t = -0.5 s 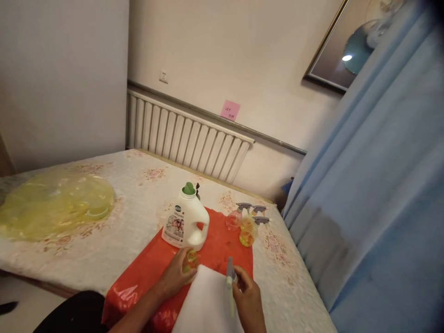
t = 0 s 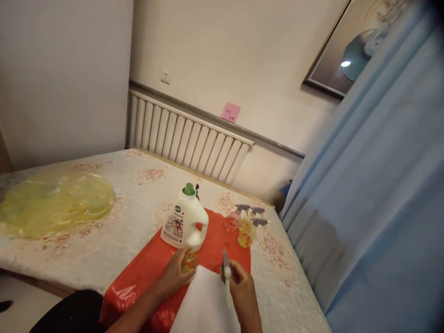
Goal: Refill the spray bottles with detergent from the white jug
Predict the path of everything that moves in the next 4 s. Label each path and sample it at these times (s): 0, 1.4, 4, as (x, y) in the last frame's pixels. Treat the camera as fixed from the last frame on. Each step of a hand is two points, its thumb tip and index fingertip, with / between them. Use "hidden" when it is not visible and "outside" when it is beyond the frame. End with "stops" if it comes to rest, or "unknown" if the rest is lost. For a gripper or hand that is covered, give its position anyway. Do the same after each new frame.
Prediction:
grey trigger spray head: (226, 265) (200, 244) (191, 251)
left hand: (191, 269)/(193, 250) (193, 269)/(195, 251) (193, 271)/(196, 265)
right hand: (225, 273)/(221, 263) (194, 248)/(193, 240) (189, 259)/(191, 261)

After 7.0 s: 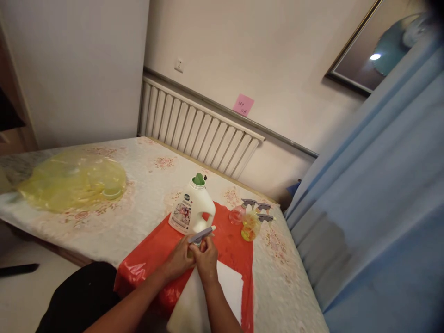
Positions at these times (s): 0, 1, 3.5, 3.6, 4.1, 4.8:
clear yellow spray bottle: (191, 251) (192, 251) (231, 225) (234, 223) stops
grey trigger spray head: (202, 235) (202, 235) (242, 208) (246, 208) (247, 210) (248, 212)
left hand: (198, 256)/(203, 242) (199, 254)/(200, 240) (238, 227)/(233, 214) (240, 226)/(235, 212) (242, 226)/(239, 215) (222, 256)/(226, 251)
right hand: (194, 245)/(199, 247) (195, 246)/(201, 252) (221, 276)/(218, 272) unknown

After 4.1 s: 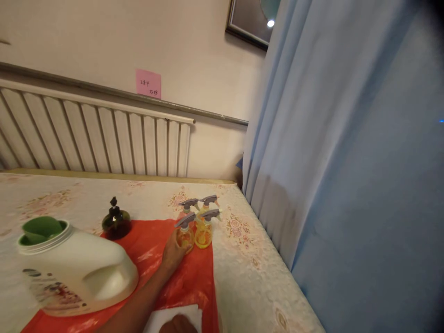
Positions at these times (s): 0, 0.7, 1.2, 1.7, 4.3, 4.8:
clear yellow spray bottle: (185, 237) (184, 246) stops
left hand: (189, 242)/(183, 229) (162, 310)/(171, 294) outside/(161, 330) outside unknown

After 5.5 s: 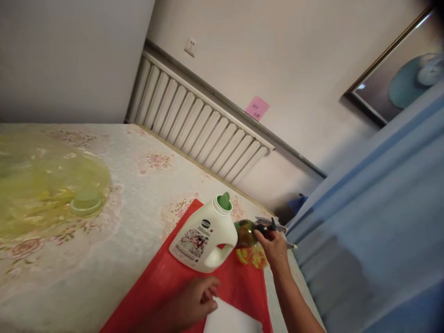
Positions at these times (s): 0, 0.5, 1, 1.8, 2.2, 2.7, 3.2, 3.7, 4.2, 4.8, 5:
dark green round bottle: (245, 233) (235, 294) (216, 295) stops
black pump head with tube: (268, 227) (268, 280) (241, 284) stops
left hand: (213, 305)/(221, 288) (213, 312)/(217, 264) (210, 321)/(222, 273) (209, 321)/(220, 278) (208, 318)/(221, 275) (206, 318)/(220, 272) (206, 321)/(220, 271) (207, 317)/(222, 273) stops
right hand: (256, 229)/(257, 230) (254, 283)/(254, 279) (228, 293)/(228, 278) (229, 291)/(232, 272) (229, 293)/(230, 275) (227, 292)/(229, 275) (226, 293)/(227, 279) (226, 294)/(230, 270) stops

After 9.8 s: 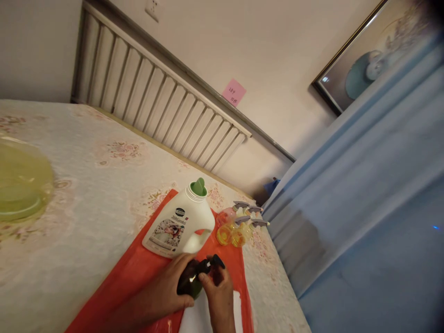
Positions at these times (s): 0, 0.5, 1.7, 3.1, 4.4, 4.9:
black pump head with tube: (213, 263) (212, 261) (217, 256) (245, 251) (251, 252) (257, 248)
right hand: (203, 275)/(208, 257) (202, 273)/(205, 261) (209, 266)/(213, 253) (238, 257)/(243, 248) (248, 255)/(250, 252) (253, 249)/(253, 248)

